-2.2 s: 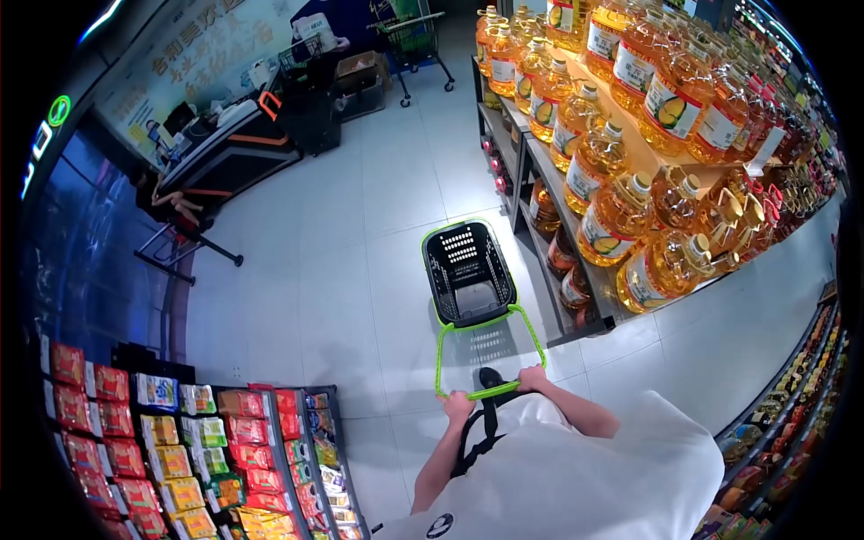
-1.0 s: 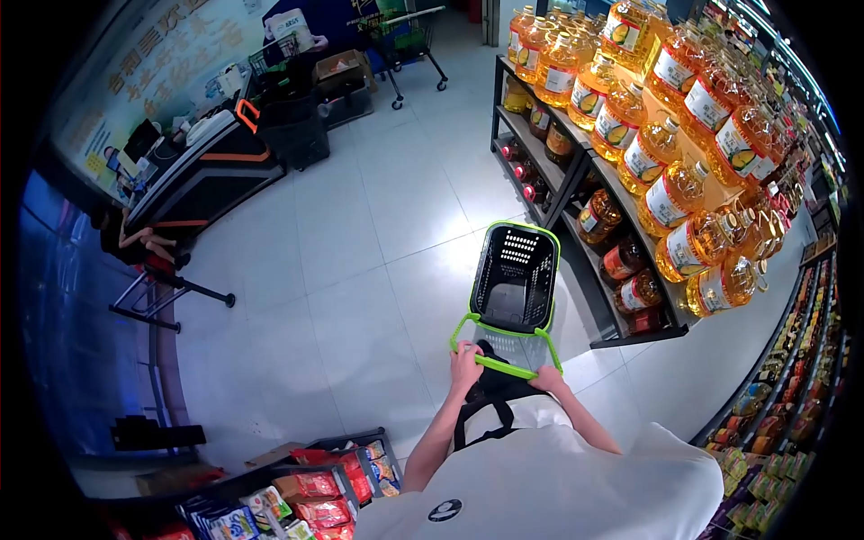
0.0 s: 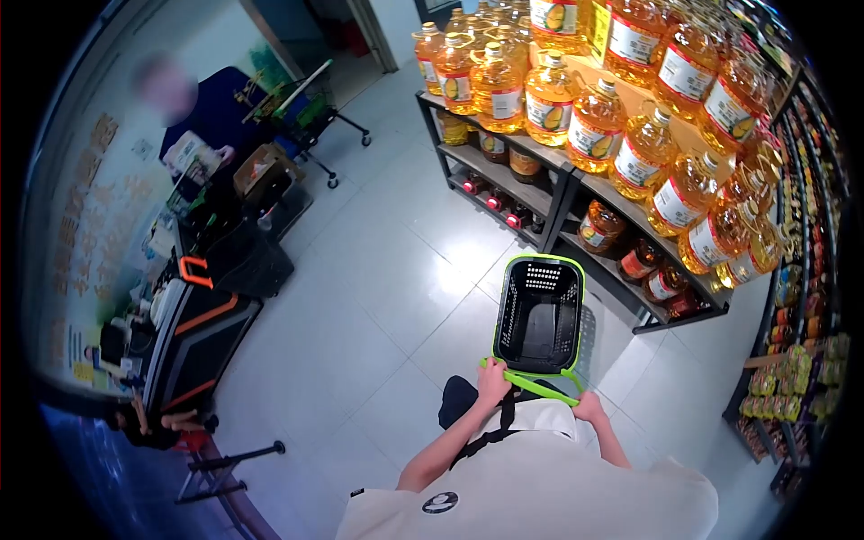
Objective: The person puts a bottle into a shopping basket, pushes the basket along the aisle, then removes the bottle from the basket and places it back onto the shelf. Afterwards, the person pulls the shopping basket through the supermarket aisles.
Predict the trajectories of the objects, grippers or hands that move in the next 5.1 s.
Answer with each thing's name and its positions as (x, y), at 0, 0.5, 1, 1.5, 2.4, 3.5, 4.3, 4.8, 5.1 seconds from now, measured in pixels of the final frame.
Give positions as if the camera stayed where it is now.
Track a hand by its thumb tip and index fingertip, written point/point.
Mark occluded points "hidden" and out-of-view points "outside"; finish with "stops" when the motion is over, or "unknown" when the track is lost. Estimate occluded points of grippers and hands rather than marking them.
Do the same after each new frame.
black wheeled shopping basket with green handle: (540, 319) (539, 331) (567, 357) (612, 367) (663, 385) (727, 384) (750, 370) (762, 340) (769, 329)
left hand: (506, 378)/(506, 370) (477, 350)/(483, 345) (498, 338)/(503, 335) (520, 340)/(526, 337) (575, 338)/(582, 334) (666, 391)/(664, 384) (707, 418)/(703, 410) (732, 397)/(725, 388) (744, 381)/(739, 376)
right hand: (569, 408)/(575, 405) (505, 417)/(513, 422) (475, 407)/(484, 410) (508, 409)/(513, 411) (560, 409)/(560, 410) (668, 448)/(670, 446) (718, 443)/(720, 438) (744, 421)/(752, 415) (742, 438)/(747, 437)

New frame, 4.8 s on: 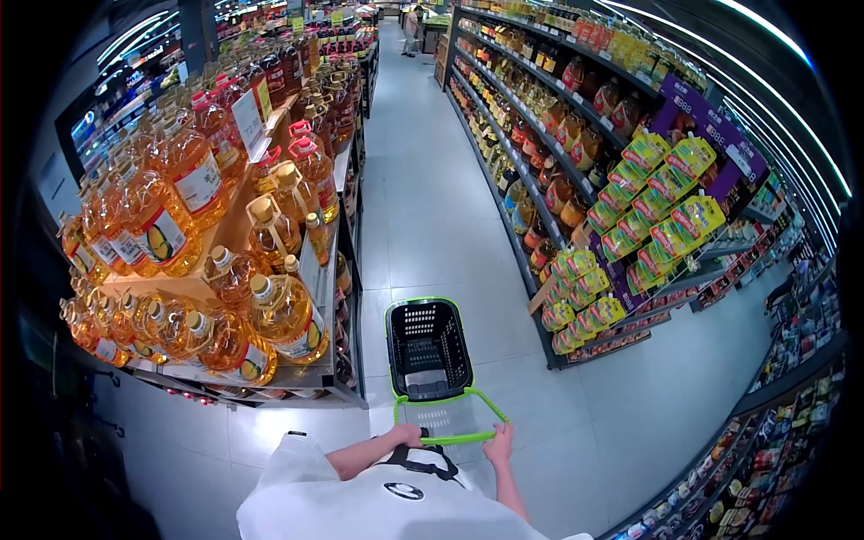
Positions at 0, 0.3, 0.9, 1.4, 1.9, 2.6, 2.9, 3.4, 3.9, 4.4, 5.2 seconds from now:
black wheeled shopping basket with green handle: (429, 355) (433, 333) (452, 301) (461, 304) (458, 303) (443, 289) (433, 281) (426, 271) (425, 268) (427, 272) (416, 280)
left hand: (425, 449)/(414, 442) (428, 423)/(423, 418) (447, 395)/(439, 392) (454, 396)/(446, 395) (450, 391)/(441, 388) (439, 376)/(431, 376) (434, 376)/(428, 376) (431, 372)/(426, 372) (432, 369)/(428, 369) (433, 375)/(426, 374) (424, 374)/(420, 374)
right hand: (487, 444)/(497, 427) (507, 457)/(521, 444) unknown

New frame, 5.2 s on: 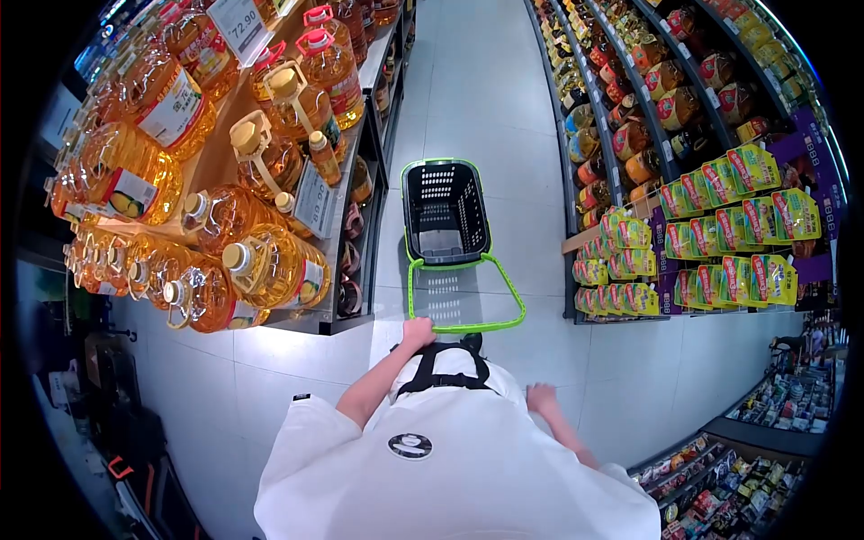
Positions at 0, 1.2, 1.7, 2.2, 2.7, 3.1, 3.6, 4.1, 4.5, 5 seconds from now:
black wheeled shopping basket with green handle: (445, 219) (430, 194) (445, 155) (452, 113) (447, 85) (445, 67) (452, 53) (465, 39) (471, 28) (475, 14)
left hand: (431, 335)/(428, 332) (399, 314)/(398, 307) (413, 258)/(410, 248) (435, 208)/(429, 205) (430, 161)/(428, 157) (416, 123)/(417, 115) (419, 103)/(420, 95) (434, 77)/(432, 69) (443, 63)/(439, 56) (454, 39)/(451, 35)
right hand: (524, 400)/(531, 392) (453, 326)/(458, 319) (463, 269)/(461, 265) (477, 223)/(480, 220) (477, 171)/(480, 172) (460, 140)/(463, 143) (455, 120)/(460, 123) (463, 90)/(467, 93) (470, 73)/(473, 76) (481, 56)/(481, 56)

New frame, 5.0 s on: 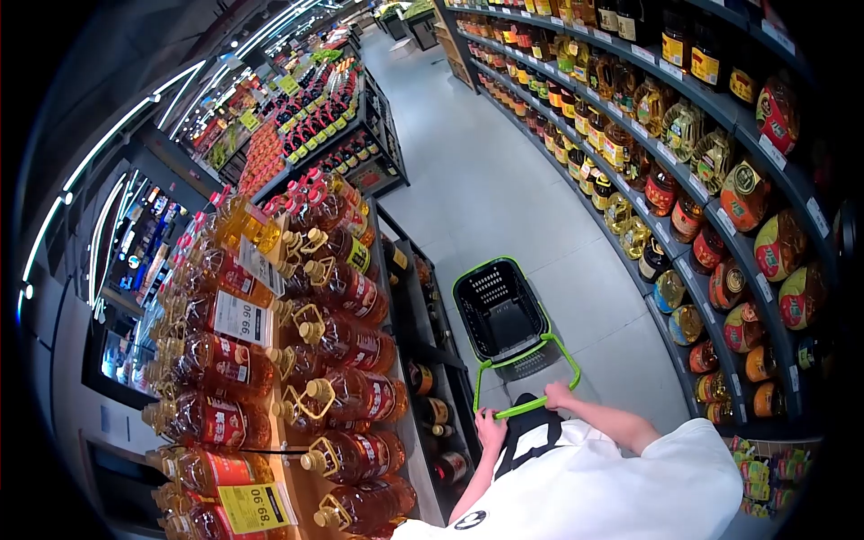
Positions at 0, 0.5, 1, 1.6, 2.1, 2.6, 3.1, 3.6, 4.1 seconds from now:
black wheeled shopping basket with green handle: (502, 316) (485, 285) (467, 256) (461, 231) (454, 203) (443, 181) (427, 172) (417, 167) (414, 160)
left hand: (504, 420)/(496, 413) (491, 385)/(489, 381) (480, 359)/(477, 356) (485, 333)/(482, 332) (492, 280)/(490, 282) (490, 241)/(485, 245) (484, 218)/(480, 225) (475, 200)/(474, 205) (477, 175)/(476, 181)
right hand: (550, 407)/(549, 399) (543, 367)/(543, 363) (537, 334)/(539, 327) (531, 292)/(530, 292) (531, 237)/(528, 239) (515, 201)/(512, 201) (505, 170)/(499, 166) (494, 161)/(489, 159) (483, 141)/(479, 142)

